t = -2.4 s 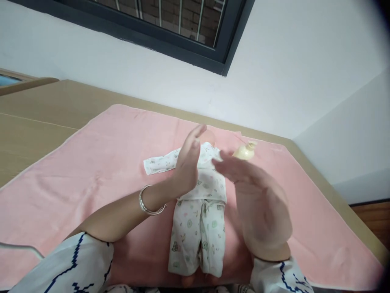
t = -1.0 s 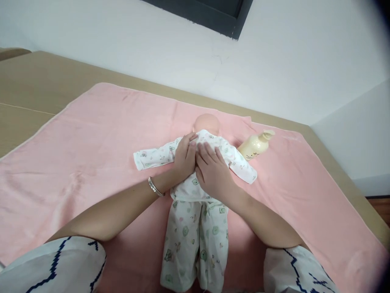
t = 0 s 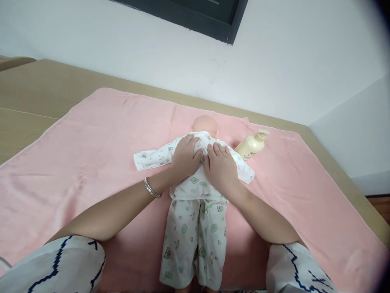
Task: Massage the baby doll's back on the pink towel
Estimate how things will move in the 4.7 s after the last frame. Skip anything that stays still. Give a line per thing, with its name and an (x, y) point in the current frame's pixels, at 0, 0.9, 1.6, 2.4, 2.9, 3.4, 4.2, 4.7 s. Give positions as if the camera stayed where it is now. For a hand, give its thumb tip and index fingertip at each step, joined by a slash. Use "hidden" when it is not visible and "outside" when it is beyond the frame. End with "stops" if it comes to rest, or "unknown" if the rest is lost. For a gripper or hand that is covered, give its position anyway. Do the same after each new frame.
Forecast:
left hand: (201, 149)/(201, 140) (203, 154)/(200, 143) (204, 157)/(204, 147) (199, 147)/(199, 145) (202, 151)/(201, 146) (201, 148)/(199, 143) (200, 146)/(198, 144) (199, 147)/(196, 145)
right hand: (206, 155)/(209, 145) (207, 147)/(210, 139) (210, 148)/(208, 147) (208, 155)/(204, 152) (209, 150)/(207, 154) (208, 146)/(207, 139) (207, 152)/(204, 151) (205, 156)/(204, 148)

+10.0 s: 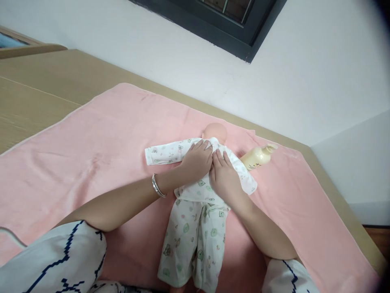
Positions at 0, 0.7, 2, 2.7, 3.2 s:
left hand: (210, 155)/(213, 150) (205, 151)/(210, 144) (211, 150)/(213, 146) (254, 125)/(263, 135) (234, 139)/(244, 142)
right hand: (213, 166)/(211, 152) (217, 156)/(215, 143) (217, 157)/(211, 149) (283, 148)/(268, 138) (279, 138)/(264, 141)

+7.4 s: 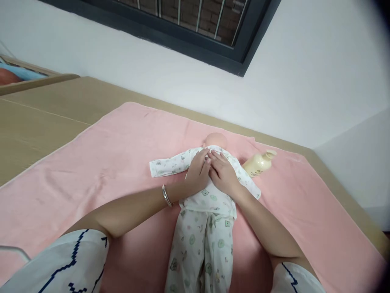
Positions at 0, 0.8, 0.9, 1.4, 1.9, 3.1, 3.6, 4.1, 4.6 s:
left hand: (208, 159)/(211, 149) (207, 162)/(210, 151) (207, 162)/(210, 150) (207, 163)/(209, 151) (207, 163)/(210, 151) (211, 162)/(209, 152) (210, 162)/(212, 156) (209, 164)/(211, 160) (210, 165)/(211, 156)
right hand: (211, 166)/(204, 157) (210, 175)/(209, 162) (208, 176)/(207, 163) (210, 175)/(208, 164) (206, 181)/(201, 166) (218, 170)/(217, 163) (213, 173)/(215, 159) (212, 176)/(213, 161) (215, 175)/(214, 162)

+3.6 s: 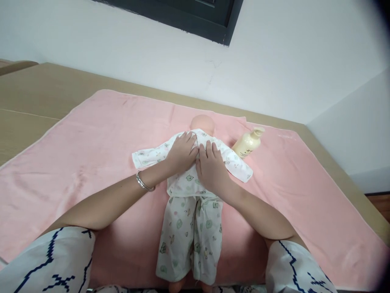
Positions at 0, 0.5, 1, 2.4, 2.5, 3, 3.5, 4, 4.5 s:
left hand: (196, 148)/(199, 142) (195, 150)/(198, 146) (195, 150)/(197, 141) (197, 154)/(204, 143) (197, 153)/(203, 142) (196, 153)/(202, 141) (198, 158)/(202, 145) (197, 153)/(199, 142) (195, 149)/(197, 145)
right hand: (198, 158)/(201, 144) (198, 161)/(198, 146) (200, 161)/(200, 147) (203, 147)/(198, 142) (202, 148)/(198, 144) (202, 151)/(199, 143) (206, 147)/(199, 145) (203, 148)/(199, 142) (200, 153)/(202, 144)

